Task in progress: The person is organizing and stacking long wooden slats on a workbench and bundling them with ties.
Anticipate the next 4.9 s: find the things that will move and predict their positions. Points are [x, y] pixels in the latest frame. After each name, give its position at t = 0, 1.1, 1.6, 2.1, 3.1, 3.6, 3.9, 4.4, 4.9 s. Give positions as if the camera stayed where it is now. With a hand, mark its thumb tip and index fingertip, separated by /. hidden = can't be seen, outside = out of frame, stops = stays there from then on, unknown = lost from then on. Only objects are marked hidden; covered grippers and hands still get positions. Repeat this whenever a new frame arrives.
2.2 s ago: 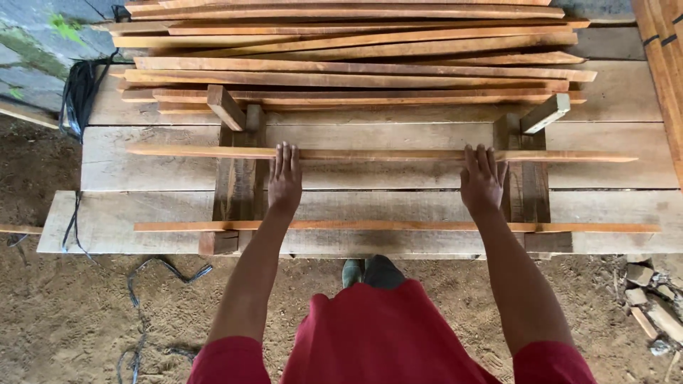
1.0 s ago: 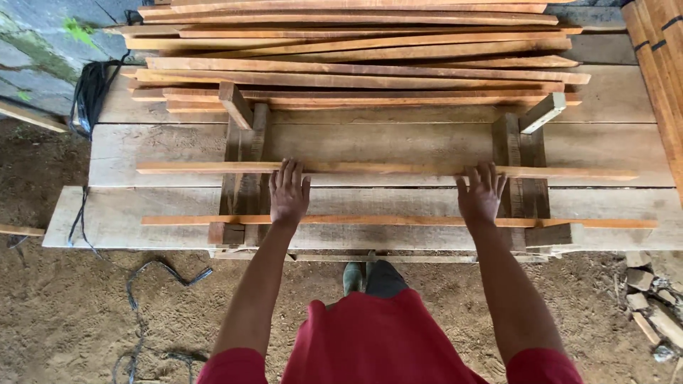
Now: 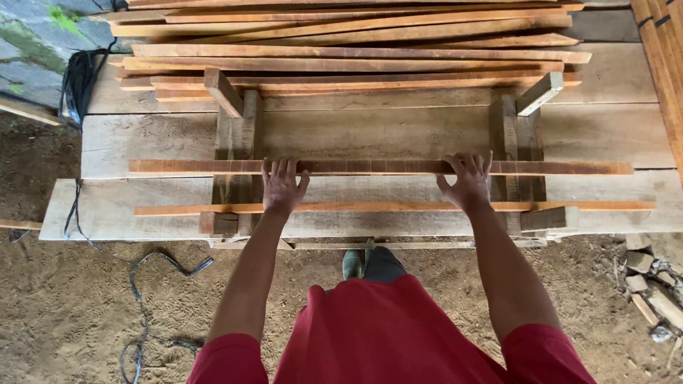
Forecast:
long wooden slat with tapered end: [381, 167] [386, 187] [383, 189] [371, 198] stops
orange wooden slat with dark knot: [368, 23] [368, 23] [368, 23] [368, 23] outside outside outside [353, 50] [358, 111]
left hand: [305, 174]/[295, 163] [316, 178]/[305, 179] [310, 175]/[303, 186] [316, 163]/[313, 165] [279, 29]/[276, 17] [283, 27]/[274, 27] [278, 35]/[269, 17] [260, 76]/[248, 74] [298, 126]/[290, 114]
right hand: [439, 177]/[444, 159] [444, 173]/[456, 181] [453, 169]/[461, 183] [452, 135]/[457, 141] [416, 10]/outside [407, 6]/outside outside [426, 85]/[452, 74] [425, 129]/[437, 117]

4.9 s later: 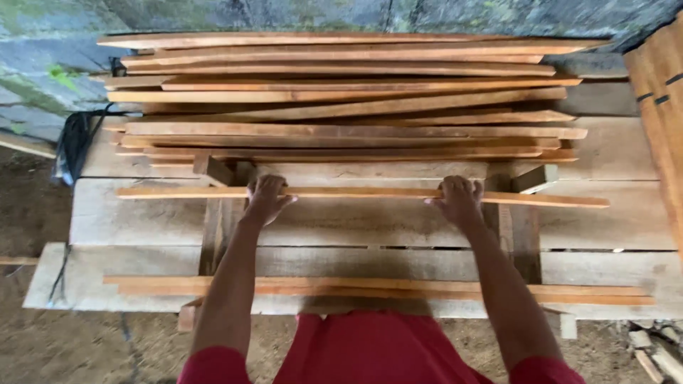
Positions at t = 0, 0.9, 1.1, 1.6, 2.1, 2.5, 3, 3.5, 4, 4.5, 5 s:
orange wooden slat with dark knot: [363, 193] [365, 211] [363, 215] [369, 232] [370, 235] [372, 247] [383, 284] [370, 264] stops
left hand: [297, 198]/[287, 184] [294, 206]/[287, 196] [293, 211]/[284, 201] [290, 241]/[280, 220] [285, 240]/[279, 223] [298, 243]/[287, 236] [295, 261]/[291, 271] [293, 212]/[283, 206] [279, 144]/[271, 124] [283, 120]/[268, 106] [273, 115]/[263, 106]
right hand: [431, 201]/[443, 188] [436, 209]/[439, 195] [434, 215]/[440, 198] [445, 239]/[449, 220] [444, 231]/[450, 219] [446, 240]/[453, 239] [452, 256]/[461, 268] [451, 194]/[456, 195] [429, 129]/[428, 116] [416, 110]/[423, 82] [428, 106]/[438, 98]

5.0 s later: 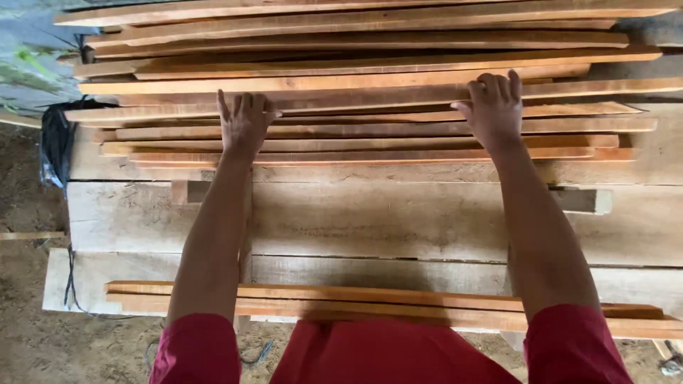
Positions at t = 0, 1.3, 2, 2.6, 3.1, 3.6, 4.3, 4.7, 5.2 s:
long brown wooden slat: [374, 99] [391, 217] [383, 204] [375, 209] [379, 211] [377, 226] [381, 243] [381, 248] [386, 246]
left hand: [275, 114]/[263, 104] [303, 219]/[295, 199] [296, 203]/[284, 186] [301, 217]/[285, 200] [307, 225]/[286, 213] [303, 233]/[296, 224] [317, 253]/[303, 247] [303, 241]/[300, 255] [312, 231]/[302, 245]
right hand: [459, 102]/[472, 92] [468, 226]/[478, 212] [462, 211]/[474, 199] [460, 222]/[468, 201] [460, 224]/[475, 210] [447, 238]/[464, 231] [441, 246]/[452, 250] [451, 244]/[456, 253] [455, 229]/[461, 249]

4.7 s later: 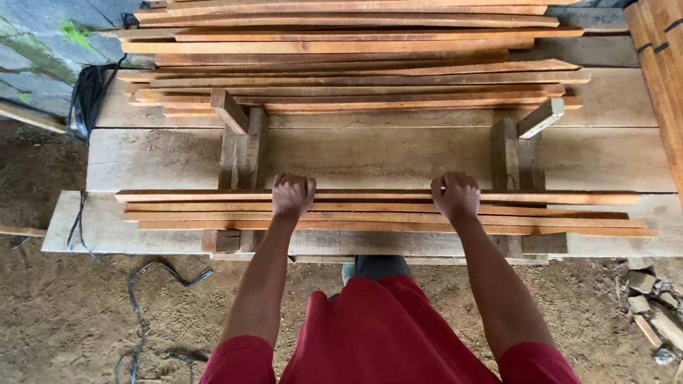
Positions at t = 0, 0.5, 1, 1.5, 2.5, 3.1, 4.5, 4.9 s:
orange wooden slat: [379, 34] [379, 34] [379, 34] [379, 34] [391, 53] [397, 120] [395, 147] [391, 143]
left hand: [308, 178]/[305, 193] [316, 173]/[306, 189] [309, 133]/[299, 139] [293, 64]/[288, 46] [297, 68]/[287, 44] [300, 127]/[286, 116] [306, 153]/[298, 137] [295, 152]/[292, 137]
right hand: [441, 181]/[444, 190] [444, 169]/[449, 188] [442, 126]/[451, 138] [441, 61]/[442, 53] [433, 68]/[444, 44] [439, 130]/[464, 117] [434, 158]/[441, 144] [437, 162]/[446, 142]

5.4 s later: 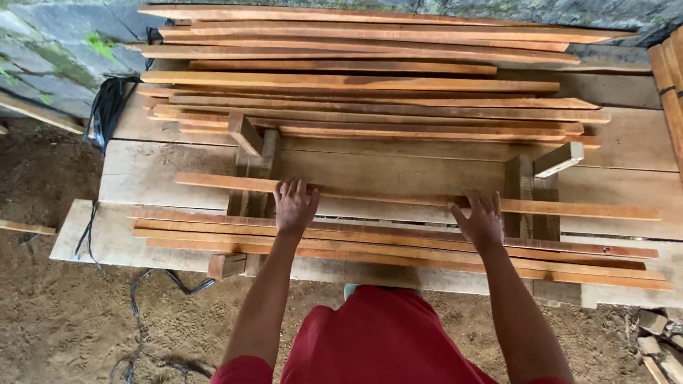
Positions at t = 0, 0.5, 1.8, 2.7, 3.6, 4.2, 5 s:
orange wooden slat: [414, 198] [413, 206] [412, 216] stops
yellowish wooden slat: [350, 82] [350, 82] [350, 82] [347, 107] [374, 138] [384, 173] [388, 180]
left hand: [316, 190]/[308, 182] [313, 197]/[314, 197] [299, 119]/[296, 115] [269, 116]/[267, 97] [275, 144]/[258, 131] [308, 175]/[299, 159] [307, 180]/[304, 162]
right hand: [449, 206]/[464, 192] [452, 206]/[460, 206] [450, 116]/[456, 116] [428, 104]/[431, 86] [477, 142]/[494, 129] [458, 183]/[476, 170] [462, 190]/[472, 175]

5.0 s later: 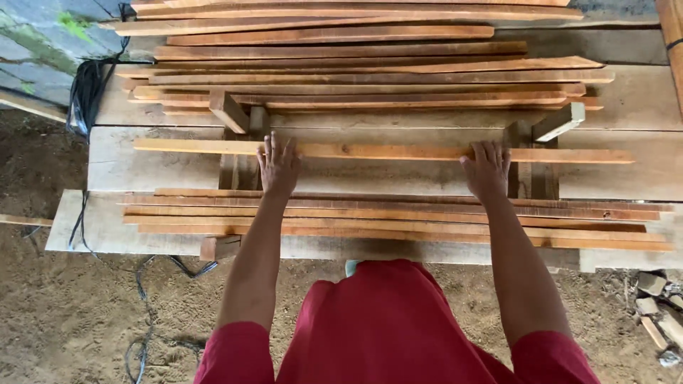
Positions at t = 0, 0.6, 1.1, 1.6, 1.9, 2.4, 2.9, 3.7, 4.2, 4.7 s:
yellowish wooden slat: [382, 151] [384, 149] [389, 160] [379, 170] [380, 175] [382, 176] stops
pale wooden slat with pointed end: outside outside outside outside outside outside outside outside outside [393, 0]
left hand: [297, 155]/[293, 136] [296, 160]/[294, 142] [304, 161]/[292, 154] [295, 166]/[293, 167] [293, 165]/[294, 169] [296, 161]/[296, 169] [296, 130]/[285, 139] [307, 22]/outside [324, 11]/[306, 4] [319, 35]/[308, 19]
right hand: [461, 158]/[472, 142] [457, 152]/[469, 145] [451, 165]/[467, 153] [460, 164]/[463, 167] [462, 158]/[466, 169] [469, 155]/[473, 170] [474, 122]/[479, 127] [448, 5]/outside outside [436, 19]/outside

